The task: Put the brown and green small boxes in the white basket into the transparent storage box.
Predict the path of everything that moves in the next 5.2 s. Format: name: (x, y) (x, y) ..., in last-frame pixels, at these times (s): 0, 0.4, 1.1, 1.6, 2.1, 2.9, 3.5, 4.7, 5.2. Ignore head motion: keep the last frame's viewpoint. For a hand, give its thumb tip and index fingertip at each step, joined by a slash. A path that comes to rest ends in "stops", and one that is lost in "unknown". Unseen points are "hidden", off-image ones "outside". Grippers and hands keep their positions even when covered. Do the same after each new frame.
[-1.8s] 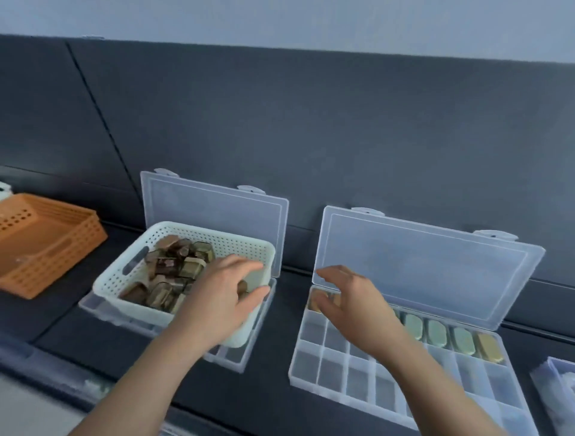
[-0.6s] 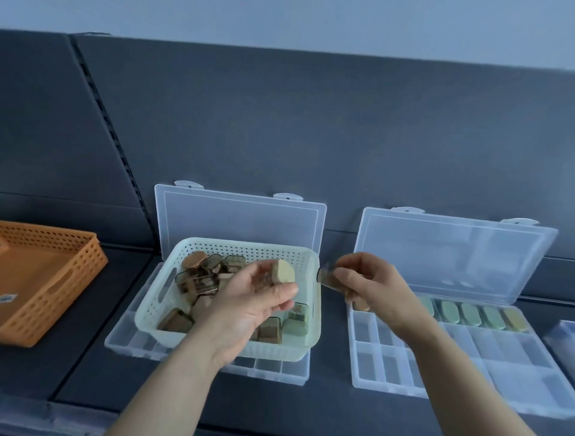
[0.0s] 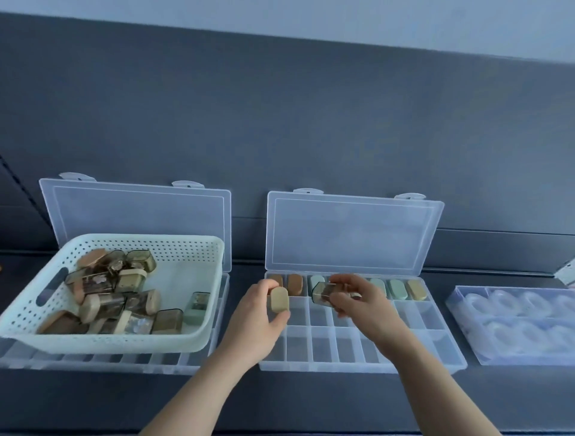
small cream-lidded box: (279, 299) (277, 310) (272, 310) stops
small brown-lidded box: (327, 294) (314, 300) (300, 312) stops
small cream-lidded box: hidden hidden hidden (139, 317) (75, 288) (303, 293) (321, 313) stops
small tan-lidded box: hidden hidden hidden (138, 304) (129, 305) (351, 286) (360, 308) (343, 314) (343, 314)
left hand: (290, 306)/(282, 282) (286, 314)/(277, 285) (262, 288)/(255, 258) (136, 324)/(136, 307) (68, 295)/(69, 272) (321, 309)/(307, 280) (343, 322)/(326, 294) (104, 280)/(101, 254) (63, 283)/(71, 254)
right hand: (334, 295)/(328, 279) (310, 306)/(320, 286) (284, 295)/(286, 284) (166, 283)/(171, 266) (133, 310)/(142, 285) (356, 292)/(361, 274) (359, 305)/(362, 293) (173, 267)/(174, 248) (130, 263)/(137, 249)

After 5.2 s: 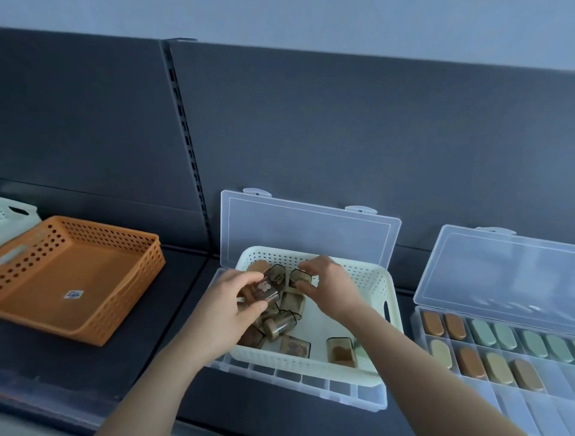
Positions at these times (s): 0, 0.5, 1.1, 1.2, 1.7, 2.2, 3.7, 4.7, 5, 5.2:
small brown-lidded box: (261, 291) (306, 282) (543, 351) (564, 365) (558, 379) stops
small cream-lidded box: (301, 279) (355, 279) outside outside outside outside outside stops
small tan-lidded box: hidden hidden hidden hidden hidden hidden (259, 293) (563, 345) outside outside
small cream-lidded box: (292, 302) (292, 302) (292, 302) (292, 302) (292, 302) (292, 302) (294, 305) outside outside outside
left hand: (266, 299)/(268, 270) (310, 305)/(303, 273) (555, 372)/(538, 331) outside/(562, 343) outside/(553, 358) outside/(555, 352) (257, 285)/(266, 271) outside/(563, 329) outside outside
right hand: (298, 280)/(298, 265) (356, 266)/(349, 259) outside outside outside outside (301, 314)/(284, 284) outside outside outside

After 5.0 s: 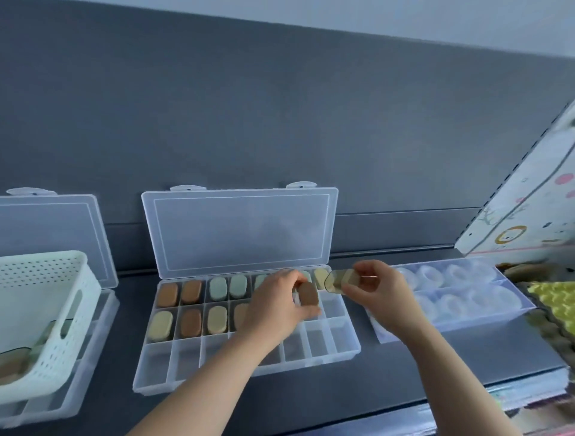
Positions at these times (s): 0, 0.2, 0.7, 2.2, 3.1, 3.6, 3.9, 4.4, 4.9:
small tan-lidded box: (307, 294) (313, 305) stops
small cream-lidded box: (341, 281) (355, 286) (340, 299) hidden (334, 303) stops
small tan-lidded box: hidden hidden hidden outside outside (109, 358) (151, 357) (158, 363) (152, 366)
small tan-lidded box: outside outside outside outside (1, 282) (195, 335) (203, 347) (197, 354) (184, 360)
left hand: (324, 309)/(309, 284) (330, 316)/(314, 296) (313, 315)/(293, 279) outside outside (103, 332)/(124, 311) (160, 371)/(154, 333) (169, 374)/(159, 332) (151, 369)/(149, 336)
right hand: (344, 285)/(352, 269) (355, 290)/(363, 274) (338, 300)/(333, 282) outside (4, 289)/outside (194, 337)/(194, 306) (209, 356)/(199, 323) (186, 361)/(199, 331) (169, 370)/(186, 334)

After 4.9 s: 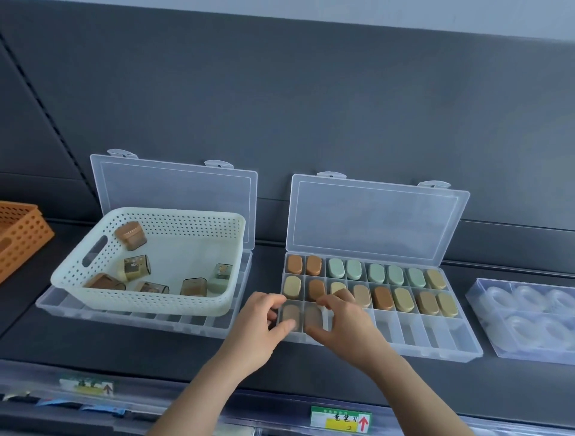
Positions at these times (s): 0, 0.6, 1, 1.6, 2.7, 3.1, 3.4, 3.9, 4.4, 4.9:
small green-lidded box: (220, 278) (222, 274) (155, 244) (145, 245) (338, 315) (338, 320) stops
small tan-lidded box: (194, 287) (194, 287) (194, 287) (185, 294) (388, 303) (387, 312) (373, 316) (363, 325) stops
small cream-lidded box: (135, 267) (135, 267) (135, 267) (135, 267) (135, 267) (135, 267) (135, 267) (135, 267) (135, 267) (126, 249)
left hand: (294, 316)/(289, 290) (226, 286)/(231, 256) (156, 246)/(163, 227) (142, 245)/(146, 226) (352, 317)/(354, 291) (354, 329)/(347, 297) (358, 328)/(344, 295) (326, 301)/(325, 269) (147, 268)/(151, 243) (127, 257)/(141, 228)
right hand: (305, 321)/(314, 297) (256, 271)/(258, 254) (196, 257)/(196, 239) (171, 284)/(172, 279) (384, 305)/(387, 282) (381, 311)/(384, 288) (371, 321)/(372, 294) (350, 302)/(357, 278) (196, 254)/(200, 236) (139, 284)/(148, 280)

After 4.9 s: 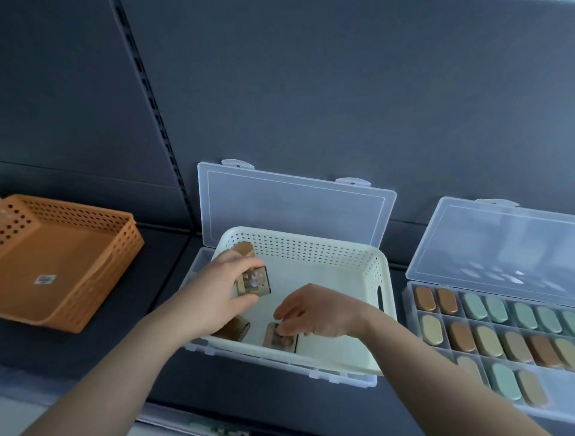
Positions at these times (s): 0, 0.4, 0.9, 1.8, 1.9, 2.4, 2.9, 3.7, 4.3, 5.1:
small cream-lidded box: (253, 280) (262, 265) (489, 327) (563, 390) stops
small tan-lidded box: (281, 337) (308, 306) (558, 322) outside outside outside stops
small brown-lidded box: (243, 250) (243, 250) (243, 250) (243, 250) (243, 250) (243, 250) (236, 251) (222, 254) (230, 250) outside
small brown-lidded box: (233, 329) (233, 329) (233, 329) (233, 329) (233, 329) (233, 329) (233, 329) (225, 321) (279, 291) outside
left hand: (259, 293)/(268, 257) (269, 285)/(260, 241) (485, 351)/(483, 298) outside/(559, 352) outside/(550, 345) outside/(547, 346) (292, 281)/(287, 257) (215, 262)/(210, 235) (226, 256)/(220, 240) outside
right hand: (276, 326)/(273, 314) (311, 297)/(294, 283) outside/(548, 292) outside outside outside (402, 295)/(392, 264) (232, 313)/(233, 307) (280, 300)/(274, 269) outside

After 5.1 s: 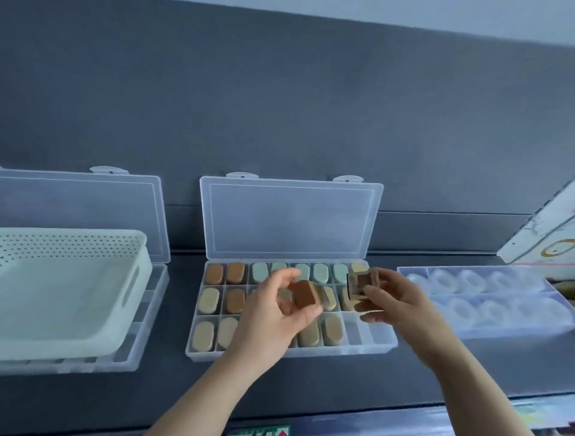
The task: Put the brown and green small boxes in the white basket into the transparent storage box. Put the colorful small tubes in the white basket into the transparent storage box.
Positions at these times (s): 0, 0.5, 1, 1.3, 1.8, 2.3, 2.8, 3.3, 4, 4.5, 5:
small brown-lidded box: (308, 295) (365, 328) (364, 330) (364, 330) (364, 330) (364, 330) hidden hidden hidden hidden hidden
small brown-lidded box: (362, 284) (414, 305) (405, 326) (394, 330) (389, 342) hidden hidden hidden hidden hidden hidden
white perforated basket: (49, 292) (49, 292) (49, 292) (49, 292) (49, 292) (63, 291) outside outside outside outside outside
left hand: (322, 309)/(304, 274) (383, 341)/(364, 311) (366, 339)/(346, 295) (362, 340)/(345, 295) (206, 313)/(198, 282) outside outside unknown
right hand: (366, 291)/(359, 277) (419, 313)/(413, 295) (389, 333)/(387, 309) (383, 325)/(379, 314) (243, 307)/(242, 278) (87, 313)/(104, 293) (10, 286)/(30, 253) outside outside outside outside

